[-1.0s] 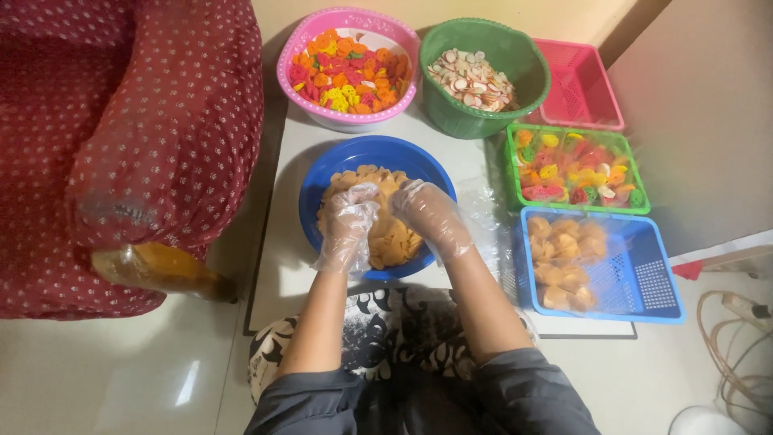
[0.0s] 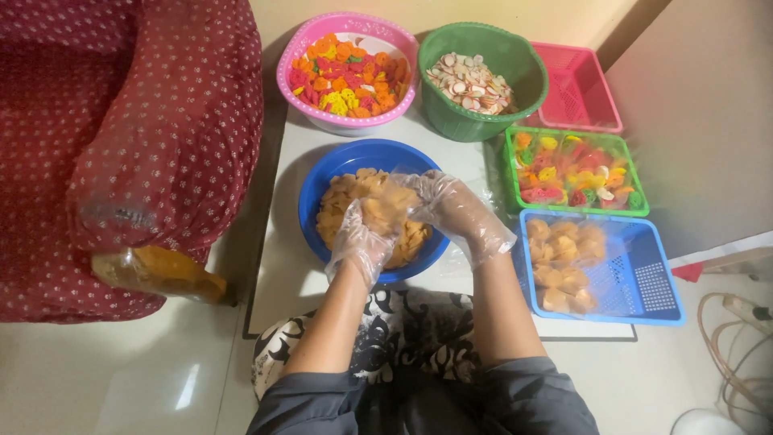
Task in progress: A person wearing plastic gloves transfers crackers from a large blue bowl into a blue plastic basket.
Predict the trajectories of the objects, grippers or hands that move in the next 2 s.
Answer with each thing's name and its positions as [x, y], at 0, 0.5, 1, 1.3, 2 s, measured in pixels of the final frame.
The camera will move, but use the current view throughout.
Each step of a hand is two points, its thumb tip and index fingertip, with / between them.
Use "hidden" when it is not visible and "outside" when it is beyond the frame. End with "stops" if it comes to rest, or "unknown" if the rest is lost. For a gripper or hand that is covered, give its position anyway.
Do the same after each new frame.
clear plastic bag of tan crackers: [386, 207] [371, 202] [351, 193] [351, 194] [358, 196]
left hand: [355, 197]/[368, 198] [345, 180]/[360, 181] [312, 189]/[329, 185] [311, 189]/[327, 185] [320, 190]/[336, 184]
right hand: [405, 219]/[403, 191] [421, 183]/[429, 141] [390, 245]/[399, 230] [382, 242]/[395, 233] [410, 227]/[405, 221]

